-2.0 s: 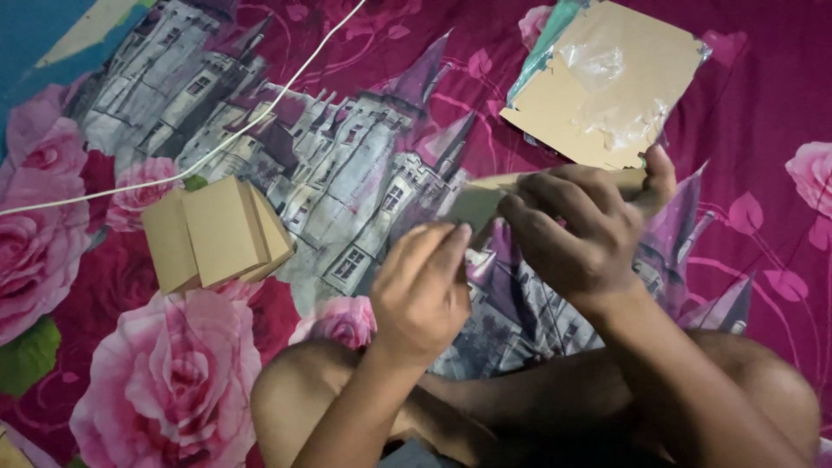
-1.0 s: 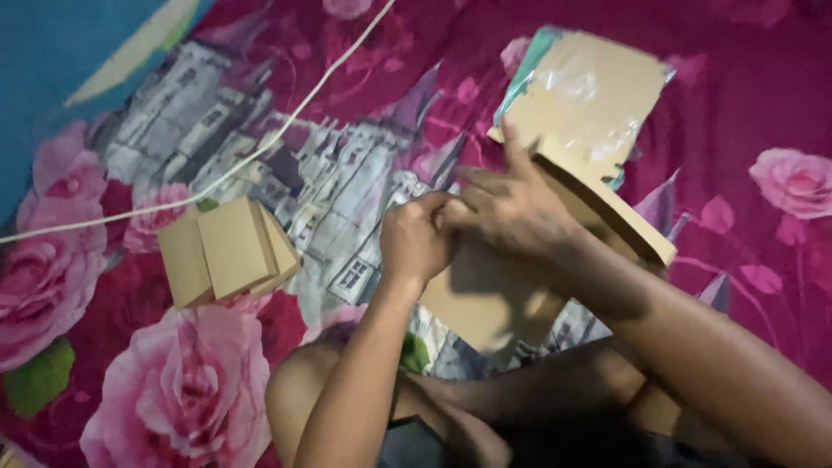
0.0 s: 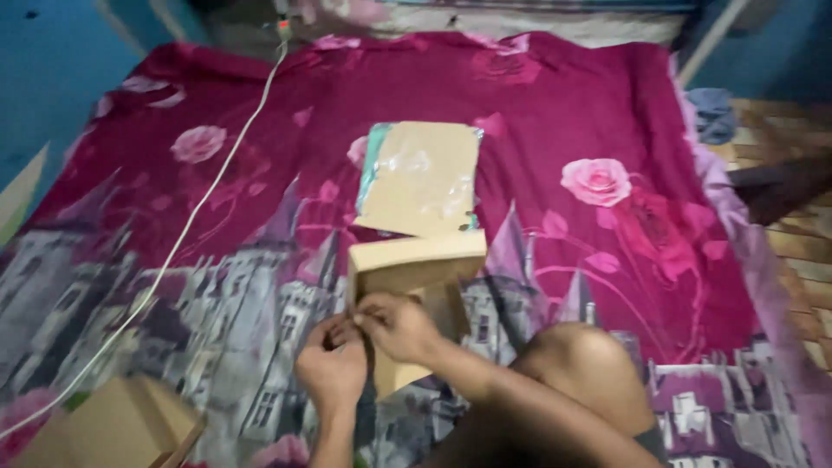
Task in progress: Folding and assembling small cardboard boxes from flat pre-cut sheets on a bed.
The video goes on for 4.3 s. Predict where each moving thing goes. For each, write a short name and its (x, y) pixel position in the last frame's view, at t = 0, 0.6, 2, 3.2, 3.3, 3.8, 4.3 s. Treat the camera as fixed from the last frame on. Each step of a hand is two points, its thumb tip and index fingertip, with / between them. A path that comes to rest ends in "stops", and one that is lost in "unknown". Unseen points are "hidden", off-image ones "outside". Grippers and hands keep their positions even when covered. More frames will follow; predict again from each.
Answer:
partly folded brown cardboard box: (416, 292) (399, 290) (513, 273) (468, 264) (465, 265) (507, 281) (499, 255)
left hand: (344, 329)/(342, 323) (348, 337)/(343, 322) (408, 293)/(404, 272) (374, 267)/(369, 257) (370, 267)/(365, 258) (407, 280)/(404, 263) (398, 273)/(403, 266)
right hand: (359, 314)/(360, 317) (354, 327)/(336, 318) (414, 277)/(403, 264) (419, 253)/(416, 249) (416, 253)/(416, 248) (469, 285)/(465, 277) (417, 261)/(432, 278)

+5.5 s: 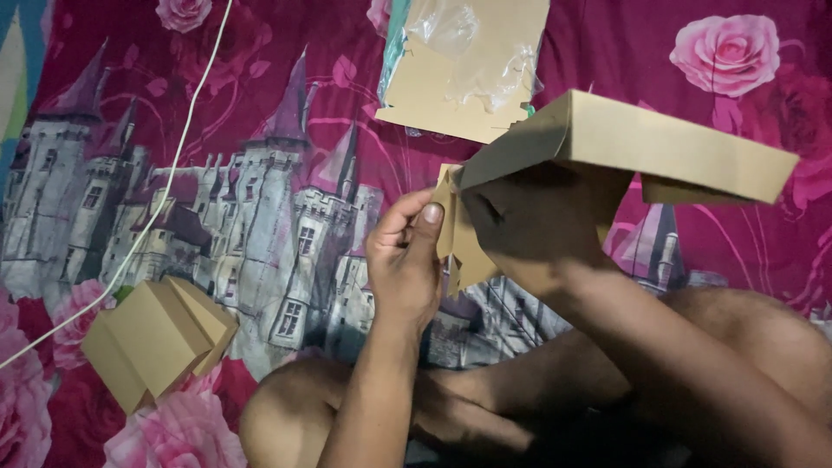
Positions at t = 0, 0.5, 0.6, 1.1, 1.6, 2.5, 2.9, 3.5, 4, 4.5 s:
partly folded brown cardboard box: (578, 182) (589, 193) (588, 190) (586, 187) (549, 161) (506, 163) (504, 189) (510, 193) (472, 207) (474, 215)
left hand: (431, 206)/(434, 191) (451, 207)/(447, 186) (450, 207)/(445, 185) (445, 213)/(438, 194) (433, 209)/(415, 179) (446, 201)/(444, 206) (440, 207)/(444, 214) (453, 211)/(453, 227) (436, 217)/(417, 177) (442, 238)/(424, 172)
right hand: (462, 189)/(470, 204) (463, 185)/(471, 199) (468, 189)/(478, 202) (459, 201)/(446, 193) (454, 196)/(462, 210) (463, 194)/(515, 196) (441, 194)/(459, 190) (453, 199)/(469, 187) (462, 202)/(492, 148) (453, 228)/(473, 195)

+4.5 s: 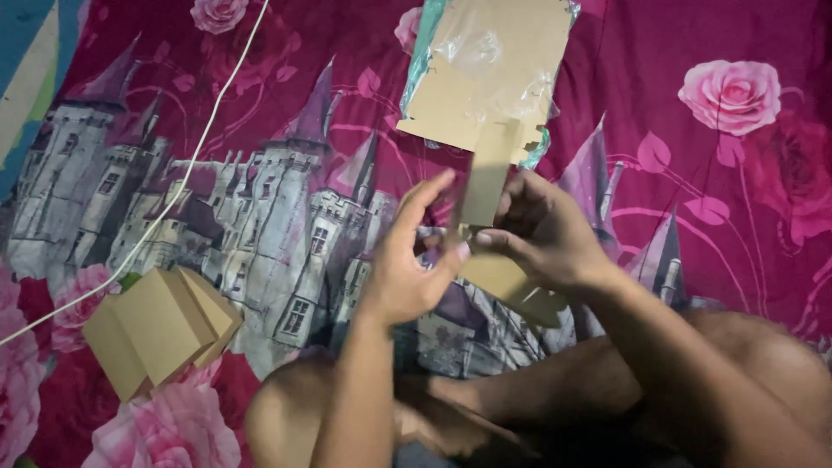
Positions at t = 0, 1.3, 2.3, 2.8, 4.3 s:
partly folded brown cardboard box: (494, 227) (502, 220) (553, 231) (549, 209) (526, 205)
left hand: (462, 247)/(450, 183) (437, 230)/(438, 226) (441, 228)/(443, 225) (463, 231)/(469, 231) (473, 241)/(477, 242)
right hand: (472, 239)/(493, 209) (474, 233)/(482, 222) (452, 239)/(453, 232) (477, 222)/(483, 230) (481, 216)/(485, 235)

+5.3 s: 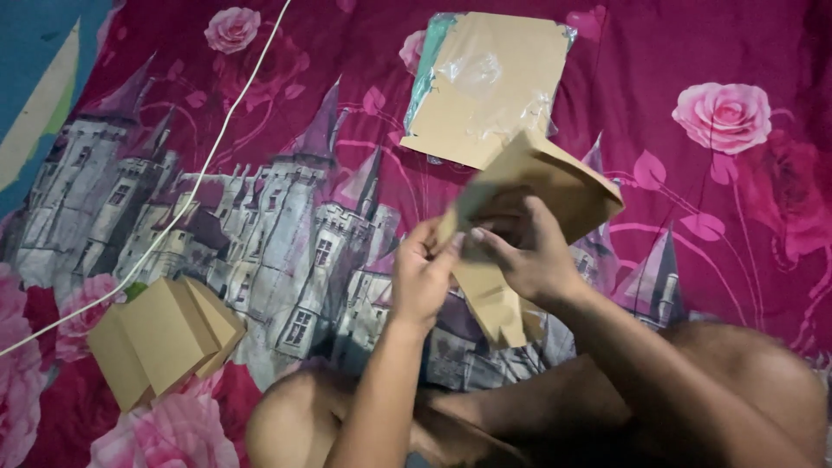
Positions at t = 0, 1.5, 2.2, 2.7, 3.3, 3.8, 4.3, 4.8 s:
partly folded brown cardboard box: (520, 227) (465, 179) (431, 167) (427, 166) (432, 157) (414, 148) (423, 148) (393, 153)
left hand: (459, 233)/(456, 217) (447, 245)/(406, 185) (327, 283)/(346, 175) (372, 299)/(354, 197) (411, 261)/(367, 205) (390, 243)/(355, 211) (404, 250)/(358, 188) (413, 255)/(355, 216)
right hand: (479, 231)/(498, 209) (524, 242)/(522, 207) (501, 283)/(515, 198) (542, 274)/(538, 197) (576, 183)/(558, 164) (553, 189)/(537, 162) (551, 210)/(554, 164) (504, 232)/(510, 207)

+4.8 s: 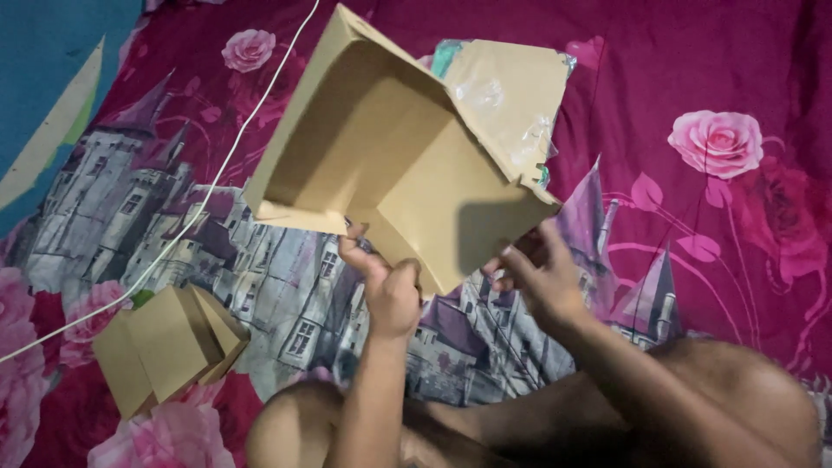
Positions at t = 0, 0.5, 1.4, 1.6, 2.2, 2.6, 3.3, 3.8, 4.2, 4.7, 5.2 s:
partly folded brown cardboard box: (403, 169) (435, 211) (460, 295) (468, 288) (477, 310) (477, 309) (487, 322) (501, 335) (501, 379) (513, 363) (484, 323)
left hand: (419, 266)/(364, 228) (310, 258)/(260, 261) (377, 228)/(370, 210) (400, 243)/(394, 213) (393, 252)/(406, 229) (394, 246)/(412, 247) (450, 282)/(455, 253) (483, 312)/(465, 291) (459, 286)/(469, 293) (464, 326)/(449, 290) (431, 286)/(439, 275)
right hand: (507, 246)/(513, 223) (525, 235)/(522, 229) (519, 260)/(508, 205) (528, 220)/(523, 194) (536, 227)/(523, 215) (540, 230)/(515, 234) (523, 264)/(491, 264) (526, 273)/(489, 276) (527, 285)/(498, 273) (518, 266)/(521, 250) (510, 237)/(506, 238)

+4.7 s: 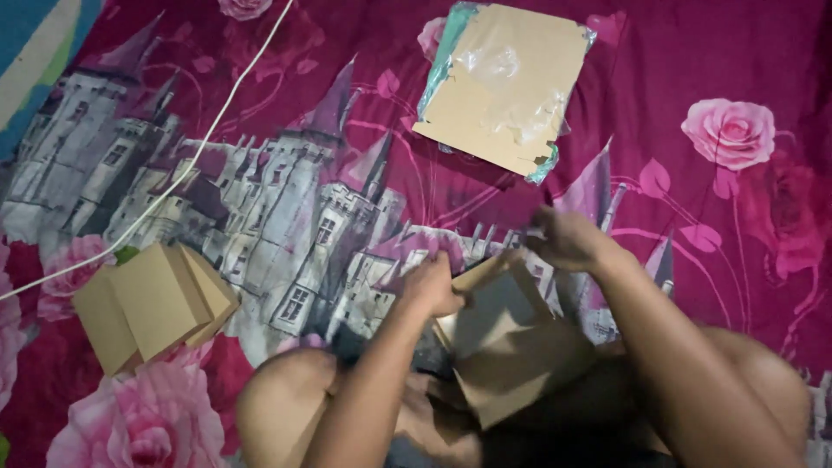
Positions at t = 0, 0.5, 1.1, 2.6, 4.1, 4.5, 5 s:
partly folded brown cardboard box: (510, 341) (485, 299) (459, 262) (405, 246) (435, 272) (451, 307) (460, 287)
left hand: (463, 303)/(449, 266) (433, 260)/(442, 249) (438, 231)/(433, 234) (375, 220)/(370, 181) (440, 194)/(437, 180) (422, 234)/(441, 186) (423, 234)/(408, 199)
right hand: (521, 245)/(525, 230) (519, 214)/(513, 216) (493, 254)/(487, 221) (446, 208)/(458, 177) (471, 285)/(459, 181) (514, 235)/(477, 207) (515, 242)/(490, 185)

